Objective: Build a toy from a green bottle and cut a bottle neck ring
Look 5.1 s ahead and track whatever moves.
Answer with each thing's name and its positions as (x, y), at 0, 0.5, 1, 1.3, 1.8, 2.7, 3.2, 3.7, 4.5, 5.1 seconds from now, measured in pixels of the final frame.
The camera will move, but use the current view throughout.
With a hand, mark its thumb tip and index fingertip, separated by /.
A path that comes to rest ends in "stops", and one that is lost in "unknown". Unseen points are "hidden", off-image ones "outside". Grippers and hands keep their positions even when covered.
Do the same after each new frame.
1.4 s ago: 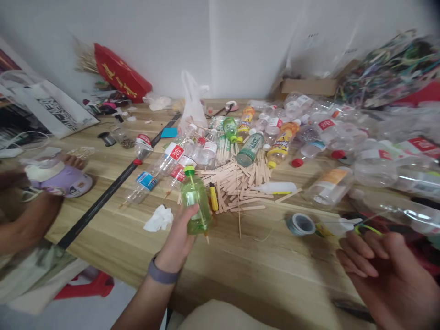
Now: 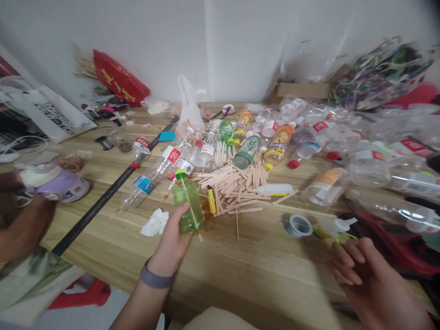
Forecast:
green bottle toy with skewer and propeller: (188, 203) (226, 226) (234, 232) (236, 233) (182, 207) (202, 216) (181, 208) (231, 220) (227, 223) (227, 223)
yellow-green bottle neck ring on a string: (344, 238) (275, 239) (269, 232) (263, 230) (409, 254) hidden hidden (261, 256) (256, 261) (259, 260)
left hand: (191, 202)/(192, 203) (233, 230)/(233, 234) (240, 237)/(240, 227) (240, 240)/(242, 233) (183, 206)/(188, 205) (208, 223)/(207, 212) (184, 209)/(187, 210) (235, 225)/(237, 224) (236, 226)/(235, 224) (236, 227)/(242, 228)
right hand: (353, 233)/(356, 262) (282, 235)/(285, 270) (276, 227)/(277, 260) (271, 226)/(273, 257) (418, 241)/(426, 283) unknown

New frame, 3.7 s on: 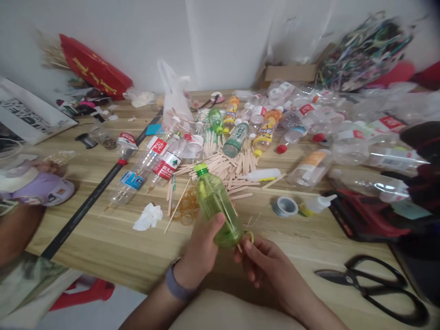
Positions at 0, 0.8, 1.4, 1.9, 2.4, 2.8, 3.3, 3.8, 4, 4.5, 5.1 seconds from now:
green bottle toy with skewer and propeller: (219, 207) (215, 210) (215, 210) (217, 212) (218, 213) (217, 214) (216, 214) (215, 215) (217, 216) (221, 217) (222, 215)
yellow-green bottle neck ring on a string: (248, 237) (244, 242) (247, 242) (249, 241) (245, 243) (248, 244) (248, 244) (247, 243) (248, 244) (252, 238) (245, 217)
left hand: (222, 211)/(226, 210) (223, 212)/(223, 210) (222, 213)/(230, 214) (224, 214)/(231, 213) (224, 213)/(233, 208) (221, 215)/(231, 213) (221, 214)/(228, 212) (219, 216)/(228, 212) (222, 217)/(231, 210) (224, 220)/(235, 217) (223, 216)/(234, 216)
right hand: (237, 239)/(236, 255) (239, 242)/(233, 262) (243, 255)/(247, 262) (241, 253)/(244, 259) (243, 252)/(239, 261) (240, 256)/(238, 258) (240, 245)/(233, 258) (243, 242)/(239, 265) (239, 252)/(240, 262) (231, 256)/(242, 251) (238, 248)/(240, 272)

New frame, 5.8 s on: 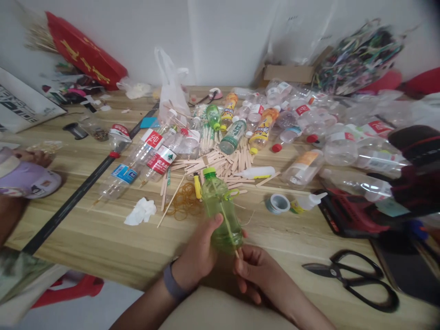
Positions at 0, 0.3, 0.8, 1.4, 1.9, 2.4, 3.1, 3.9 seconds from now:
green bottle toy with skewer and propeller: (221, 210) (229, 221) (206, 207) (204, 206) (215, 216) (185, 198) (209, 210) (196, 196)
yellow-green bottle neck ring on a string: (234, 193) (250, 213) (288, 219) (294, 214) (251, 217) (375, 231) (244, 214) (306, 211)
left hand: (223, 213)/(236, 221) (236, 226)/(239, 214) (217, 222)/(208, 193) (214, 221)/(200, 189) (224, 232)/(214, 199) (200, 209)/(185, 188) (221, 225)/(210, 197) (209, 208)/(193, 184)
right hand: (236, 259)/(238, 272) (249, 216)/(252, 211) (295, 215)/(297, 242) (294, 211)/(292, 245) (255, 215)/(258, 240) (375, 218)/(371, 251) (249, 215)/(249, 241) (317, 205)/(314, 232)

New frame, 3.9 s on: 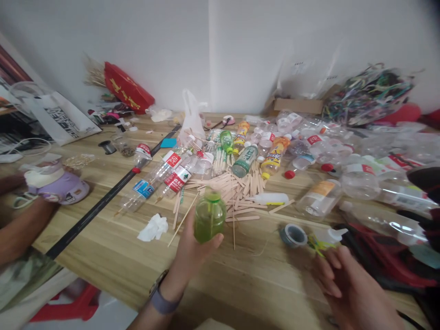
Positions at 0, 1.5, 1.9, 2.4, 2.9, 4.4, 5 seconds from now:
green bottle toy with skewer and propeller: (210, 218) (197, 210) (219, 222) (222, 225) (201, 214) (196, 212) (225, 225)
yellow-green bottle neck ring on a string: (323, 247) (380, 260) (286, 234) (293, 244) (383, 267) (373, 265) (285, 243)
left hand: (222, 232)/(207, 205) (208, 220)/(196, 201) (232, 237)/(220, 211) (229, 238)/(216, 214) (214, 225)/(201, 205) (208, 222)/(195, 203) (238, 244)/(226, 214)
right hand: (334, 242)/(334, 272) (374, 245)/(381, 287) (296, 227)/(298, 259) (304, 230)/(305, 263) (380, 252)/(380, 291) (369, 250)/(371, 293) (294, 231)/(296, 269)

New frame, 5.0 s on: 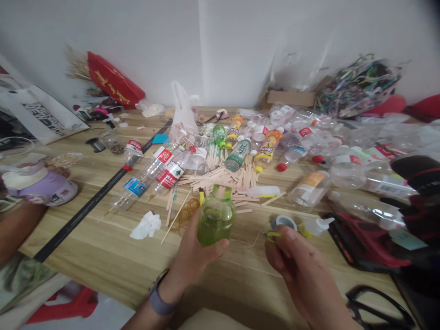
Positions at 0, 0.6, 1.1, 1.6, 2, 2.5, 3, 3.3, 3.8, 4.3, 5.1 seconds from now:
green bottle toy with skewer and propeller: (216, 220) (175, 203) (211, 219) (220, 226) (188, 208) (216, 222) (220, 222) (219, 220) (195, 200) (212, 206) (214, 213)
yellow-green bottle neck ring on a string: (274, 235) (351, 240) (289, 235) (264, 237) (357, 248) (268, 235) (264, 231) (259, 226) (341, 220) (309, 217) (290, 222)
left hand: (229, 238)/(218, 209) (188, 213)/(178, 199) (223, 236)/(211, 204) (231, 247)/(219, 211) (198, 216)/(187, 198) (228, 238)/(217, 211) (231, 239)/(220, 211) (231, 237)/(220, 209) (205, 207)/(193, 193) (223, 217)/(212, 197) (221, 223)/(209, 200)
right hand: (282, 223)/(284, 259) (355, 228)/(363, 269) (293, 223)/(295, 257) (269, 227)/(273, 259) (362, 233)/(367, 274) (274, 224)/(278, 258) (271, 220)/(276, 253) (265, 219)/(270, 248) (347, 211)/(346, 240) (313, 207)/(313, 237) (297, 210)/(300, 240)

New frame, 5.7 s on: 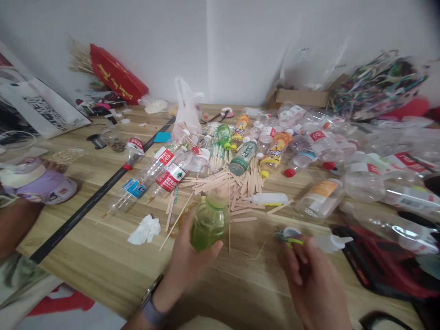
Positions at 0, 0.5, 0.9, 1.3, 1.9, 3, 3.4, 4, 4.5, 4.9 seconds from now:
green bottle toy with skewer and propeller: (210, 225) (220, 234) (200, 220) (215, 230) (196, 219) (208, 223) (210, 226) (223, 234) (181, 213) (210, 226)
yellow-green bottle neck ring on a string: (294, 243) (267, 249) (343, 242) (272, 246) (319, 244) (294, 246) (303, 244) (257, 246) (368, 260) (290, 247)
left hand: (220, 239)/(207, 209) (230, 254)/(219, 218) (211, 233)/(199, 209) (225, 247)/(214, 214) (206, 229)/(196, 208) (216, 239)/(205, 212) (222, 242)/(211, 213) (235, 256)/(222, 222) (193, 221)/(181, 206) (222, 242)/(210, 216)
right hand: (303, 234)/(302, 263) (277, 240)/(277, 269) (352, 231)/(354, 268) (279, 240)/(282, 270) (330, 235)/(334, 267) (306, 238)/(312, 268) (313, 237)/(313, 267) (267, 241)/(268, 270) (373, 247)/(380, 286) (297, 239)/(300, 266)

